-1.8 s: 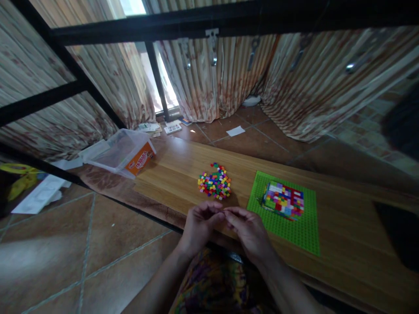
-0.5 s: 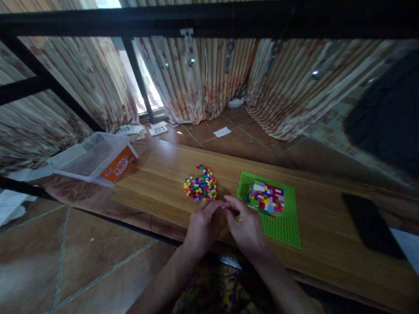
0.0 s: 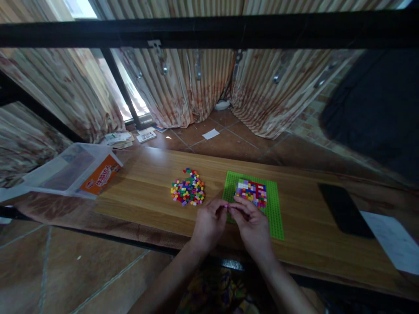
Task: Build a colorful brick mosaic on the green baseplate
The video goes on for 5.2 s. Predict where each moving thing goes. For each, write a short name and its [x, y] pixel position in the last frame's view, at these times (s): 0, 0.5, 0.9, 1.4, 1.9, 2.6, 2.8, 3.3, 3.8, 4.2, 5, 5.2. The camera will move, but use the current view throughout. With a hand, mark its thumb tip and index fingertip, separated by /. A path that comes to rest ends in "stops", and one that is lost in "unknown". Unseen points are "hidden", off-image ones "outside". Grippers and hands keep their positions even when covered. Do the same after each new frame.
small pink brick: [228, 206] [240, 189] [242, 189] [241, 189] [242, 190] hidden hidden hidden hidden hidden hidden hidden
small yellow brick: hidden hidden hidden hidden hidden hidden hidden hidden [233, 189] [243, 191] stops
left hand: [225, 207]/[231, 206] [238, 190]/[244, 190] [239, 190]/[246, 190] [238, 188]/[241, 180] [240, 186]/[237, 180] [213, 198]/[215, 194] [193, 208]/[196, 205] [201, 202]/[203, 203] [230, 191]/[234, 192] [240, 192]/[244, 193] [241, 188]/[240, 187] [241, 188]/[240, 187]
right hand: [232, 208]/[233, 199] [284, 211]/[283, 208] [289, 215]/[288, 212] [292, 214]/[290, 212] [288, 214]/[284, 211] stops

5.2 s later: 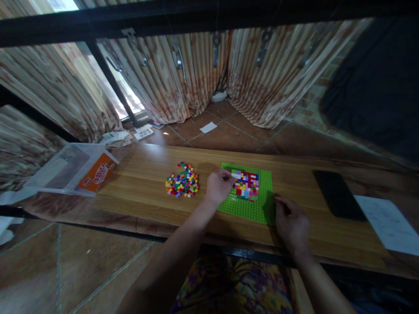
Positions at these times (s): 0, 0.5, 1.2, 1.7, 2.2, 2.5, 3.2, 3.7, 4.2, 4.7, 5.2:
left hand: [233, 179]/[233, 177] [217, 187]/[220, 186] [196, 194]/[199, 197] [229, 185]/[233, 186] [229, 185]/[236, 183] [230, 182]/[235, 178] [232, 182]/[234, 175] [187, 201]/[190, 198] [190, 196]/[190, 194] [191, 195]/[193, 195] [222, 189]/[226, 188]

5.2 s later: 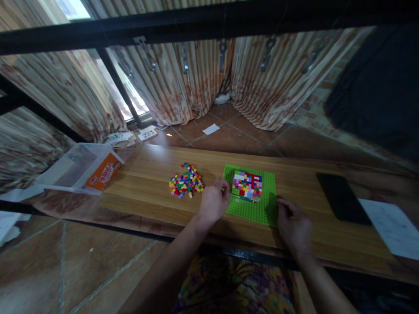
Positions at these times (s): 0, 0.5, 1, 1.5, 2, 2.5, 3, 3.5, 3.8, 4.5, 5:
small light pink brick: [223, 191] [237, 187] [238, 186] [237, 185] [237, 185] [236, 184] hidden hidden hidden hidden hidden
small white brick: hidden hidden hidden hidden hidden hidden hidden hidden [224, 185] [234, 180] [234, 181]
left hand: [225, 190]/[229, 189] [234, 189]/[238, 190] [233, 189]/[239, 187] [233, 188]/[238, 185] [236, 184]/[237, 184] [236, 184]/[236, 187] [194, 199]/[190, 199] [193, 196]/[193, 198] [221, 187]/[224, 189] [233, 181]/[237, 180] [232, 178]/[237, 179]

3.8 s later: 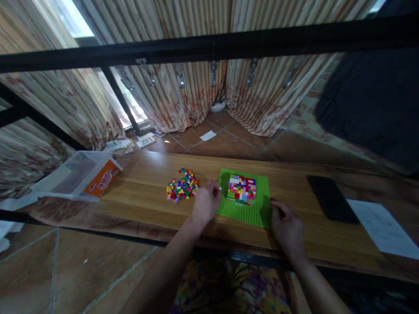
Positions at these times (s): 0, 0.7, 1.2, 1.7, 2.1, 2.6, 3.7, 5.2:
small white brick: [220, 189] [230, 184] [230, 184] [231, 184] hidden hidden hidden hidden
left hand: [217, 191]/[220, 193] [228, 185]/[232, 184] [227, 182]/[232, 183] [230, 182]/[231, 182] [227, 181]/[229, 182] [188, 204]/[190, 202] [190, 199]/[192, 196] [221, 188]/[226, 185]
right hand: [275, 207]/[271, 204] [274, 206]/[270, 204] [274, 206]/[270, 204] [274, 207]/[270, 204] [275, 207]/[270, 204] [267, 208]/[266, 202] [262, 207]/[260, 202] [263, 206]/[260, 202]

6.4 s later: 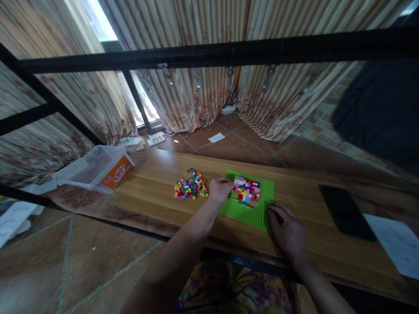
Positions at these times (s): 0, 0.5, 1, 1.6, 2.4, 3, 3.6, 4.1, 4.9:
small purple brick: hidden hidden hidden hidden [209, 187] [234, 206] [201, 222] [183, 208] [230, 191]
small orange-red brick: hidden hidden hidden hidden [212, 189] [238, 207] [204, 223] [196, 198] hidden
left hand: [232, 186]/[234, 186] [230, 186]/[231, 187] [175, 189]/[178, 184] [181, 188]/[186, 185] [213, 189]/[210, 186] [240, 211]/[235, 207] [206, 225]/[204, 222] [186, 209]/[184, 205] [223, 200]/[224, 194]
right hand: [270, 213]/[267, 208] [270, 213]/[267, 208] [270, 215]/[269, 209] [270, 214]/[269, 210] [270, 213]/[268, 209] [251, 212]/[248, 206] [204, 218]/[203, 224] [200, 198]/[197, 196] [230, 193]/[228, 189]

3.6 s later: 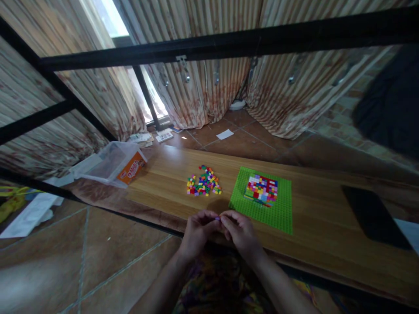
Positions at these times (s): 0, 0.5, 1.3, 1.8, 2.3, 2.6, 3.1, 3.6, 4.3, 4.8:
small purple brick: [217, 219] [198, 204] [246, 189] [249, 186] [249, 186] hidden hidden hidden hidden hidden
small orange-red brick: [220, 221] [210, 195] hidden hidden hidden hidden hidden hidden hidden hidden
left hand: [222, 222]/[220, 219] [201, 205]/[198, 202] [238, 198]/[239, 192] [243, 198]/[253, 187] [245, 199]/[251, 186] [245, 201]/[251, 185] [244, 200]/[248, 185] [244, 215]/[248, 197] [223, 216]/[228, 205] [174, 192]/[177, 183]
right hand: [220, 215]/[218, 222] [213, 195]/[210, 193] [246, 191]/[243, 186] [249, 188]/[247, 184] [254, 184]/[259, 178] [252, 183]/[259, 177] [278, 185]/[281, 178] [277, 209]/[273, 199] [269, 220]/[274, 204] [269, 226]/[272, 214]

